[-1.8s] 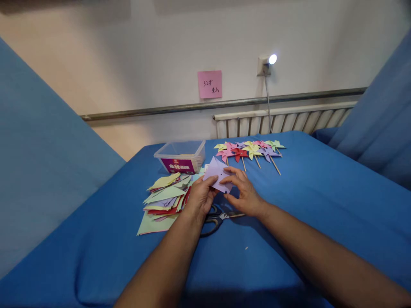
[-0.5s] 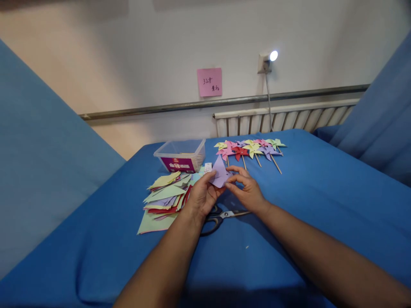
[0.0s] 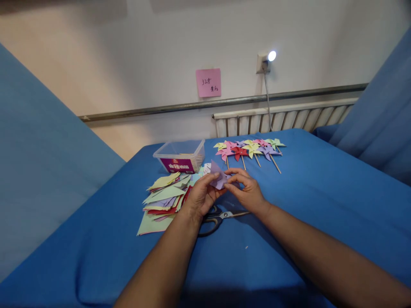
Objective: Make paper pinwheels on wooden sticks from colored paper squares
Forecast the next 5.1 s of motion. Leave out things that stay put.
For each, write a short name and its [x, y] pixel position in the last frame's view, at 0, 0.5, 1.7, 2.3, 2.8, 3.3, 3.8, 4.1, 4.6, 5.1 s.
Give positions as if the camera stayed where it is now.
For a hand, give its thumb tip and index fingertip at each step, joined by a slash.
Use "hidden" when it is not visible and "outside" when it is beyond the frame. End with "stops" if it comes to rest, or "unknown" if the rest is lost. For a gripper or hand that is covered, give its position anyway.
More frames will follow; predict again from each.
lavender paper pinwheel: [218, 176] [217, 183] [223, 178] [223, 179] [230, 188] [231, 175] [229, 176] [229, 176] [228, 177] [217, 173]
left hand: [221, 176]/[220, 173] [222, 176]/[222, 177] [227, 184]/[227, 178] [228, 185]/[227, 181] [226, 195]/[228, 190] [227, 176]/[225, 177] [234, 182]/[230, 174] [234, 181]/[230, 176] [232, 182]/[229, 176] [219, 177]/[216, 172]
right hand: [226, 185]/[226, 186] [224, 192]/[223, 194] [228, 183]/[232, 186] [228, 183]/[232, 181] [228, 192]/[228, 180] [233, 177]/[236, 174] [232, 177]/[235, 175] [232, 178]/[234, 176] [230, 179]/[234, 177] [234, 185]/[230, 170]

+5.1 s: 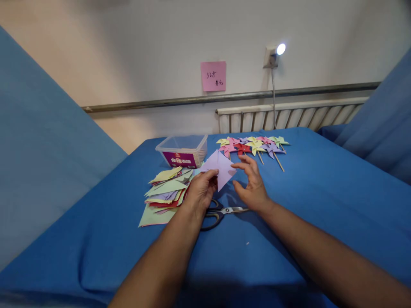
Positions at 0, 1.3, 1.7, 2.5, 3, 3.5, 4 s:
lavender paper pinwheel: [219, 169] [227, 175] [230, 179] [230, 182] [229, 179] [226, 172] [228, 175]
left hand: [222, 172]/[218, 168] [229, 182]/[231, 172] [231, 187]/[235, 178] [234, 191]/[237, 181] [233, 187]/[235, 178] [232, 179]/[231, 171] [233, 182]/[232, 175]
right hand: [236, 181]/[233, 166] [232, 191]/[230, 188] [232, 197]/[229, 195] [234, 202]/[226, 202] [229, 195]/[232, 193] [235, 178]/[235, 182] [234, 182]/[239, 184]

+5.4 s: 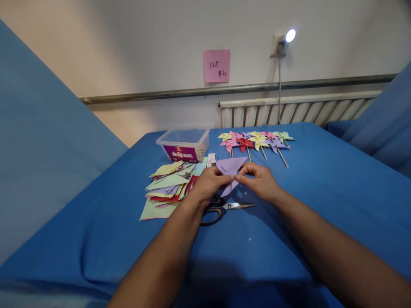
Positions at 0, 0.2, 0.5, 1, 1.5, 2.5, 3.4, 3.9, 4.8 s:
lavender paper pinwheel: [231, 173] [231, 173] [234, 180] [237, 187] [240, 171] [228, 173] [229, 174] [229, 177] [232, 176]
left hand: [238, 179]/[235, 175] [236, 179]/[234, 178] [233, 186]/[235, 184] [233, 194]/[235, 192] [237, 172]/[233, 171] [228, 173]/[228, 170] [228, 175]/[228, 171] [232, 178]/[230, 176] [234, 177]/[232, 175]
right hand: [235, 176]/[241, 180] [235, 177]/[241, 181] [241, 170]/[244, 157] [234, 190]/[234, 181] [239, 168]/[243, 166] [241, 185]/[235, 177] [239, 187]/[235, 180] [235, 182]/[237, 184] [237, 178]/[240, 179]

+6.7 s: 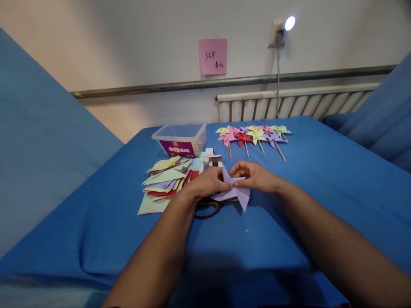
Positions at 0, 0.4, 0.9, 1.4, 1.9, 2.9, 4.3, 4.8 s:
lavender paper pinwheel: [233, 188] [233, 186] [234, 165] [230, 167] [220, 164] [222, 165] [221, 164] [223, 167]
left hand: [233, 189]/[235, 186] [231, 187]/[233, 180] [234, 164]/[230, 163] [234, 168]/[231, 166] unknown
right hand: [233, 187]/[232, 176] [232, 184]/[232, 174] [236, 162]/[242, 159] [233, 164]/[237, 163] [232, 176]/[230, 155] [230, 171]/[231, 173] [233, 171]/[232, 166] [230, 173]/[232, 171]

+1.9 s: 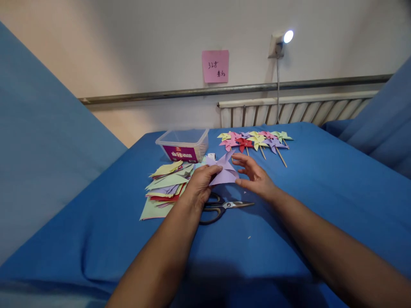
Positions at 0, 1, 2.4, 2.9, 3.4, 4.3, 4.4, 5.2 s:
right hand: [235, 181]/[233, 160] [234, 176]/[234, 178] [236, 176]/[235, 171] [233, 178]/[235, 176] [235, 171]/[239, 175] [235, 171]/[239, 175] [234, 172]/[239, 176] [235, 172]/[241, 166]

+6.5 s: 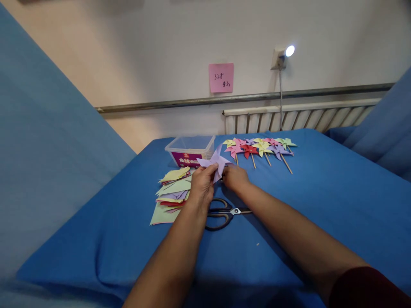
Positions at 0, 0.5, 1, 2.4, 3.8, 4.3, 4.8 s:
lavender paper pinwheel: [216, 162] [218, 162] [226, 168] [229, 170] [232, 171] stops
small pin: hidden [234, 170] [242, 175] [244, 178] [245, 178] [245, 178] [241, 173]
left hand: [221, 165]/[216, 164] [222, 165]/[218, 164] [231, 169]/[227, 168] [234, 172]/[230, 170] [236, 172]/[232, 171] [234, 172]/[231, 170] [239, 173]/[234, 172]
right hand: [225, 176]/[221, 175] [234, 173]/[233, 173] [245, 179]/[243, 181] [247, 188]/[245, 189] [249, 189]/[245, 190] [248, 184]/[247, 186] [242, 174]/[241, 175]

